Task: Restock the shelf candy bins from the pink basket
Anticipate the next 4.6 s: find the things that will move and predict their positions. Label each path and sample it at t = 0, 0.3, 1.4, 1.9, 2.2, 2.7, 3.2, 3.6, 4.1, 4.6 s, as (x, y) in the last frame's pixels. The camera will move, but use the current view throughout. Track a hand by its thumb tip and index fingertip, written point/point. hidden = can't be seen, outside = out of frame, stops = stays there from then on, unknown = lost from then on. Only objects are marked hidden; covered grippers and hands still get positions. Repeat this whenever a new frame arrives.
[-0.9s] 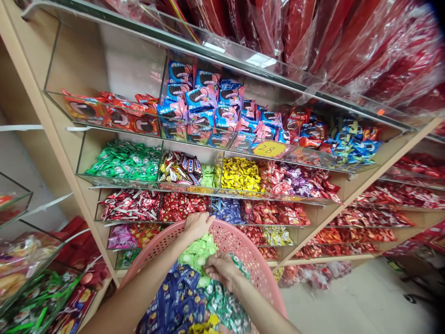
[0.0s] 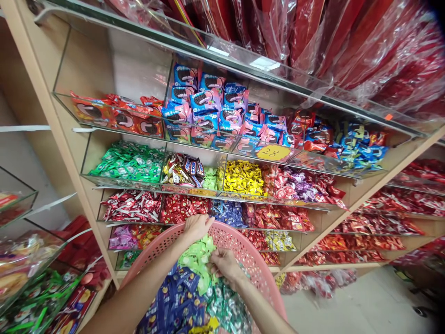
pink plastic basket: (205, 289) (204, 288) (203, 286) (201, 289) (202, 289) (199, 286) (203, 284) (211, 278) (225, 269) (233, 262)
left hand: (214, 217)/(207, 224) (213, 217)/(207, 223) (213, 217)/(206, 223) (213, 218)/(206, 223) (210, 217)/(204, 223) (208, 217)/(203, 223) (215, 225)/(207, 225) (224, 223)/(215, 223) (220, 179)/(218, 184) (209, 170)/(213, 168)
right hand: (211, 259)/(211, 259) (203, 261)/(205, 265) (215, 272)/(212, 259) (215, 259)/(209, 253) (204, 263)/(196, 258) (209, 239)/(206, 237) (219, 221)/(222, 227) (227, 219)/(229, 225) (240, 219)/(242, 227) (245, 218)/(246, 227)

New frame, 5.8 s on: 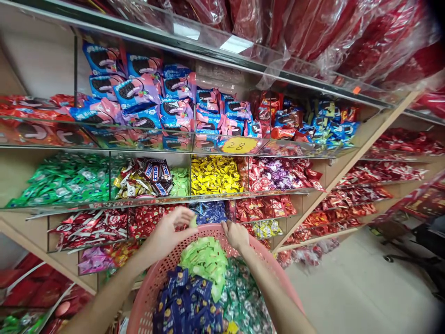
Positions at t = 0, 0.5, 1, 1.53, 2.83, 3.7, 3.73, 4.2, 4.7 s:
pink plastic basket: (212, 289) (225, 294) (233, 298) (226, 280) (218, 259) (223, 279) stops
light green wrapped candy: (193, 222) (217, 237) hidden hidden hidden hidden hidden hidden hidden
left hand: (196, 227)/(194, 217) (221, 242)/(221, 241) unknown
right hand: (222, 221)/(227, 228) (231, 223)/(235, 229) (234, 226)/(236, 232) (230, 227)/(232, 232) (230, 220)/(235, 214) stops

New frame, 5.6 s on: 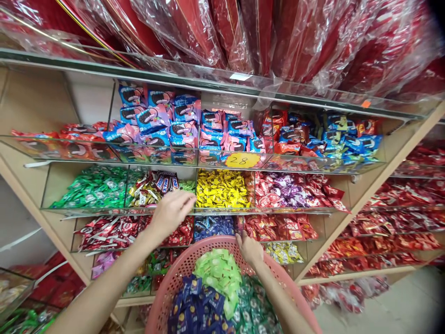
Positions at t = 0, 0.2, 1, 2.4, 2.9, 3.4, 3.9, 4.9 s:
pink plastic basket: (226, 297) (225, 297) (226, 294) (227, 308) (227, 307) (228, 302) (227, 296) (227, 278)
left hand: (195, 202)/(197, 201) (185, 188)/(185, 189) (191, 191)/(190, 192) (208, 238)/(206, 245) (229, 258)/(226, 262) (232, 268)/(229, 270) (226, 268)/(221, 269) (219, 255)/(217, 253)

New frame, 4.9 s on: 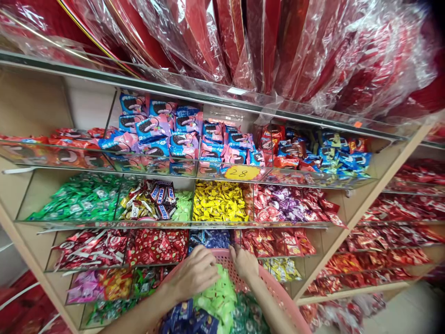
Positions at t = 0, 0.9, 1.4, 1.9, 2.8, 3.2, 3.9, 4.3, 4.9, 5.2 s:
pink plastic basket: (224, 302) (222, 299) (223, 305) (224, 305) (225, 328) (228, 331) (226, 329) (228, 317) (227, 312) (228, 313)
left hand: (217, 276)/(214, 274) (186, 193)/(187, 190) unknown
right hand: (232, 246)/(234, 250) (238, 253)/(240, 256) (241, 254)/(244, 256) (239, 252)/(242, 254) (238, 248)/(241, 252) (241, 249)/(244, 253) (240, 249)/(243, 251) (242, 250)/(244, 253) (242, 251)/(245, 254) (245, 253)/(248, 255)

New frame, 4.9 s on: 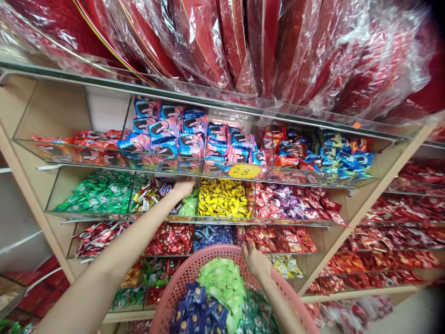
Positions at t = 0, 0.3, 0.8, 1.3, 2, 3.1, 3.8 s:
pink plastic basket: (229, 300) (230, 300) (231, 304) (232, 314) (229, 320) (232, 320) (232, 317)
left hand: (192, 189)/(194, 187) (193, 193)/(194, 188) (193, 193)/(193, 191) (188, 192)/(187, 192) (224, 266)/(225, 267) (227, 279)/(225, 280) (225, 278)/(224, 281)

